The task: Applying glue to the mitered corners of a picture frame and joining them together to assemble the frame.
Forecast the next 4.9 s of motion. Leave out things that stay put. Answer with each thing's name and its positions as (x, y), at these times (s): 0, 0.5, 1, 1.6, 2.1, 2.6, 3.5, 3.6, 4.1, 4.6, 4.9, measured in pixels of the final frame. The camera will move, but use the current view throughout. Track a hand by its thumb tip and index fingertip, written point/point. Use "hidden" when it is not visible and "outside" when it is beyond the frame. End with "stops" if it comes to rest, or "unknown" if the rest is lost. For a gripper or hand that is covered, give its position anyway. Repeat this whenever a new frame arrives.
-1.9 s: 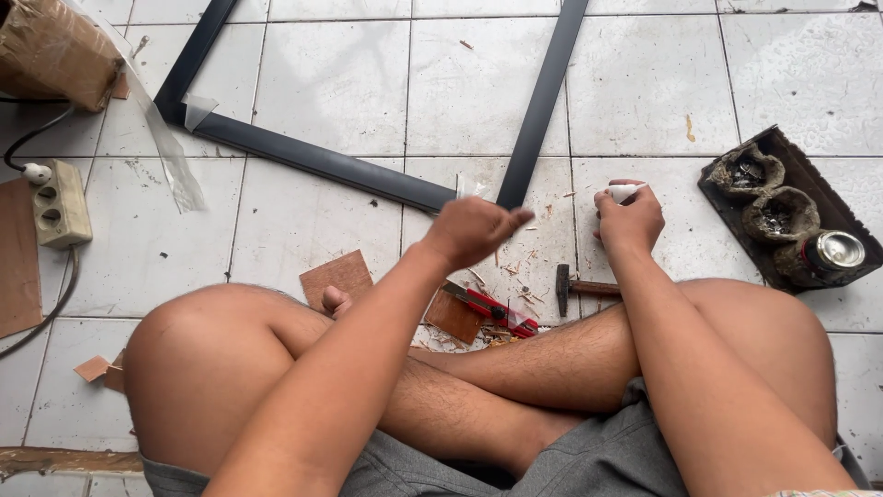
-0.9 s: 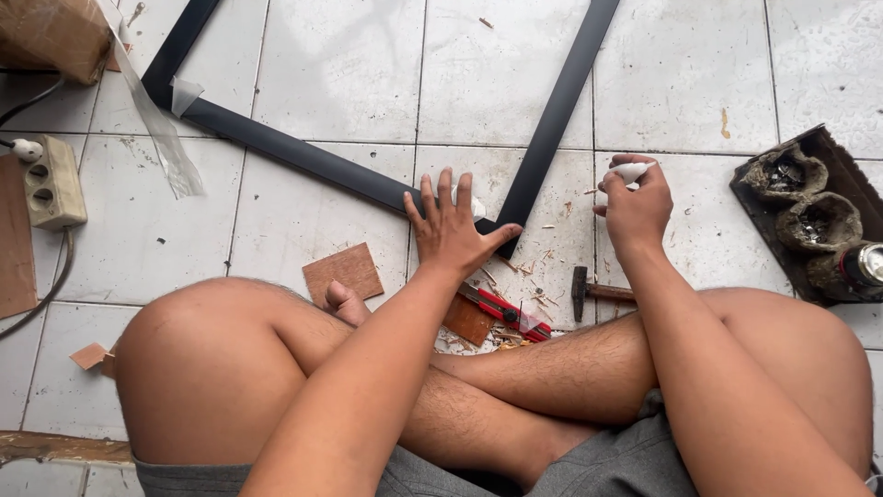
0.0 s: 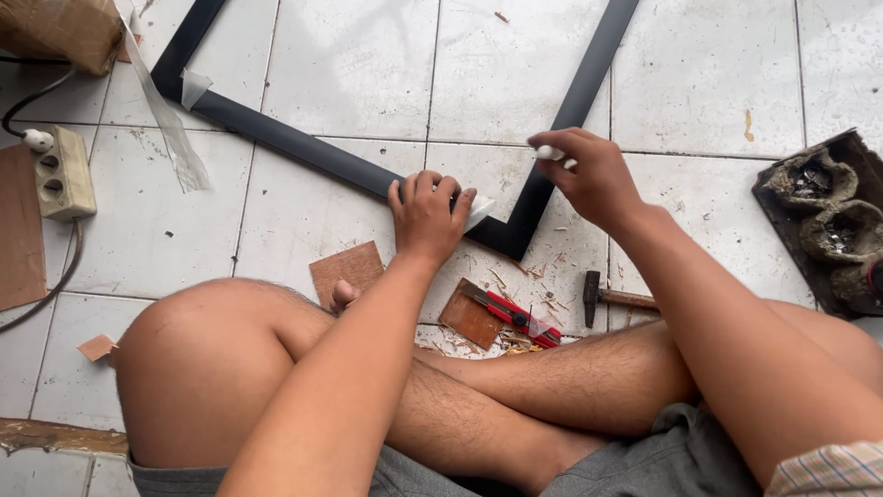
small white glue bottle: (550, 153) (505, 180) (495, 198) (495, 200) (507, 168) (691, 156) (678, 168) stops
left hand: (472, 191)/(455, 196) (458, 179)/(445, 198) (459, 179)/(445, 197) (457, 176)/(443, 196) (447, 171)/(442, 186) (505, 262)/(504, 211) (498, 260)/(474, 213) stops
right hand: (543, 162)/(534, 139) (511, 165)/(498, 170) (495, 180)/(494, 198) (495, 181)/(498, 195) (514, 147)/(501, 157) (675, 168)/(696, 155) (534, 186)/(523, 175) stops

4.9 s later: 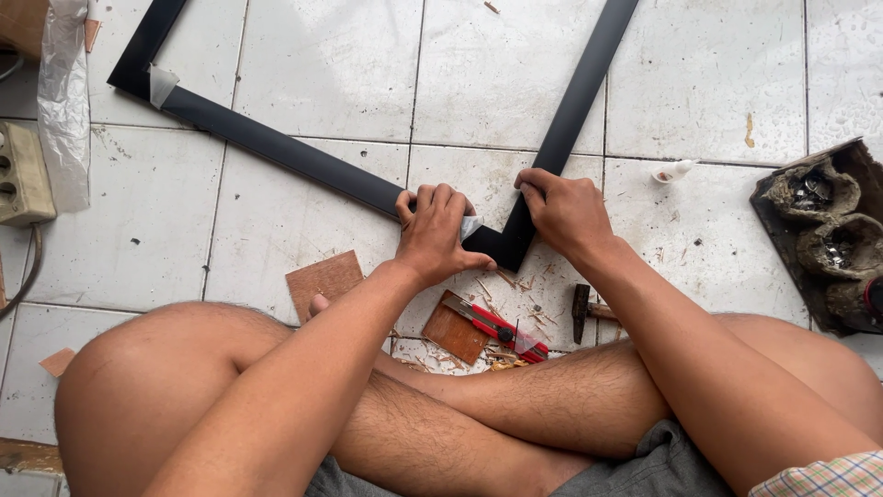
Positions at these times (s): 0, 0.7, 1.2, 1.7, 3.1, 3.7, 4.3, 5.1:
black wooden picture frame: (306, 159) (306, 165) (306, 166) (301, 165) (301, 164) (316, 155) (316, 155) (611, 46)
small white glue bottle: (673, 171) (673, 171) (673, 171) (673, 171) (673, 171) (673, 171) (673, 171) (711, 137)
left hand: (494, 267)/(468, 220) (492, 265)/(465, 217) (500, 240)/(466, 214) (480, 247)/(480, 210) (473, 265)/(468, 203) (477, 206)/(433, 173) (511, 146)/(491, 118) (596, 88)/(546, 89)
right hand: (529, 187)/(516, 176) (530, 189)/(519, 176) (537, 178)/(540, 157) (500, 280)/(514, 225) (553, 219)/(596, 180) (794, 154)/(755, 158) (637, 178)/(680, 139) (678, 143)/(672, 138)

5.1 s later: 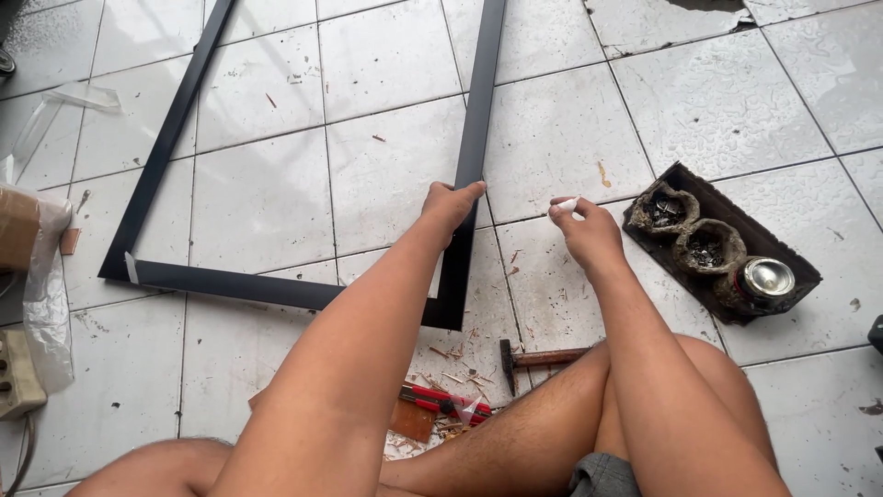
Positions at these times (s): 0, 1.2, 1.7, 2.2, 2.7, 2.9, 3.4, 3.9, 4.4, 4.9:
black wooden picture frame: (472, 159) hidden outside outside (36, 250) (39, 268) (118, 256) (128, 250) (118, 259) (114, 260)
small white glue bottle: (564, 207) hidden (637, 207) (582, 271) (316, 395) (275, 420) (244, 426) (247, 424) (258, 412) (254, 411)

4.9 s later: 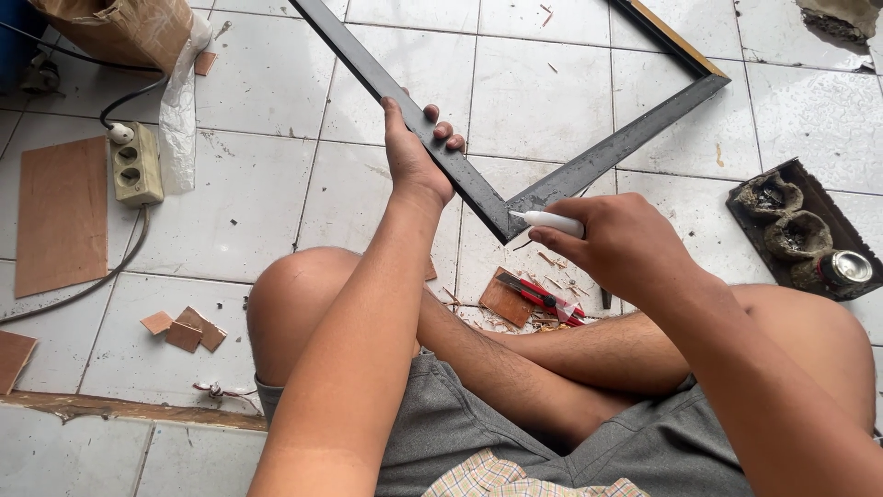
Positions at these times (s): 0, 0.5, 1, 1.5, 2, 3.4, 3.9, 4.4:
small white glue bottle: (552, 222) (553, 236) (554, 246) (661, 213) (649, 227) hidden (643, 227) (643, 227)
small clear plastic scrap: (567, 309) (567, 309) (567, 309) (567, 309) (567, 309) (526, 211) (513, 213) (513, 208)
left hand: (380, 100)/(405, 85) (379, 101)/(403, 84) (378, 99)/(400, 92) (382, 103)/(403, 98) stops
right hand: (534, 238)/(548, 227) (536, 251)/(544, 236) (540, 260)/(541, 246) (651, 219)/(660, 209) (653, 234)/(668, 224) (538, 208)/(534, 199) (524, 221)/(523, 206) (520, 212)/(519, 196)

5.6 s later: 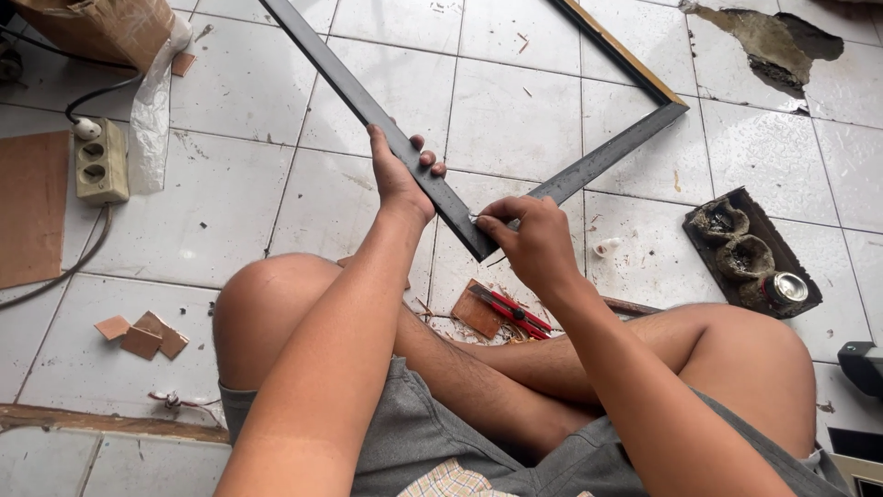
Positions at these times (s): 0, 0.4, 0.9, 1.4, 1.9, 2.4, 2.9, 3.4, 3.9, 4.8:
black wooden picture frame: (362, 105) (361, 107) (360, 106) (361, 102) (347, 92) (354, 80) (427, 53) (414, 60) (451, 121) (421, 124)
small clear plastic scrap: (476, 218) (505, 275) (517, 279) stops
left hand: (366, 124)/(390, 122) (366, 127)/(390, 124) (367, 126)/(391, 124) (368, 128)/(393, 120) (368, 120)/(374, 120) (406, 126)/(390, 123) (429, 88)/(429, 83) (436, 187)/(438, 179) (427, 108)/(436, 100) (385, 71)/(377, 80)
right hand: (480, 221)/(481, 220) (524, 281)/(510, 274) (538, 295)/(543, 305) (587, 227)/(568, 263) (635, 141)/(597, 146) (675, 112)/(657, 112) (723, 135)/(709, 137) (684, 151)/(662, 157) (559, 187)/(548, 169) (670, 99)/(663, 91)

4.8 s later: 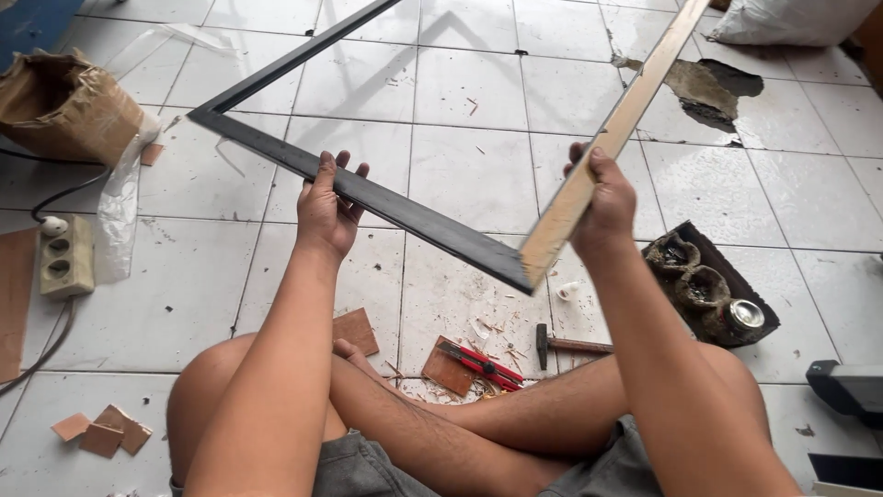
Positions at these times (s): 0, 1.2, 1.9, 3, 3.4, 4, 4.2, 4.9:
black wooden picture frame: (366, 196) (499, 174) (405, 207) (352, 139) (328, 139) (339, 155) (334, 159) (338, 176)
small white glue bottle: (567, 291) (567, 291) (567, 291) (567, 291) (567, 291) (567, 291) (572, 276) (483, 295)
left hand: (326, 151)/(324, 157) (291, 170)/(312, 169) (364, 191)/(341, 199) (419, 187)/(398, 169) (408, 192)/(393, 185) (385, 186)/(377, 187) (379, 182)/(376, 184) (375, 194)/(370, 194)
right hand: (597, 153)/(590, 146) (642, 155)/(632, 158) (653, 165)/(690, 166) (535, 204)/(546, 216) (521, 220)/(538, 232) (564, 305)/(592, 269) (564, 278)/(568, 280) (472, 304)/(479, 291)

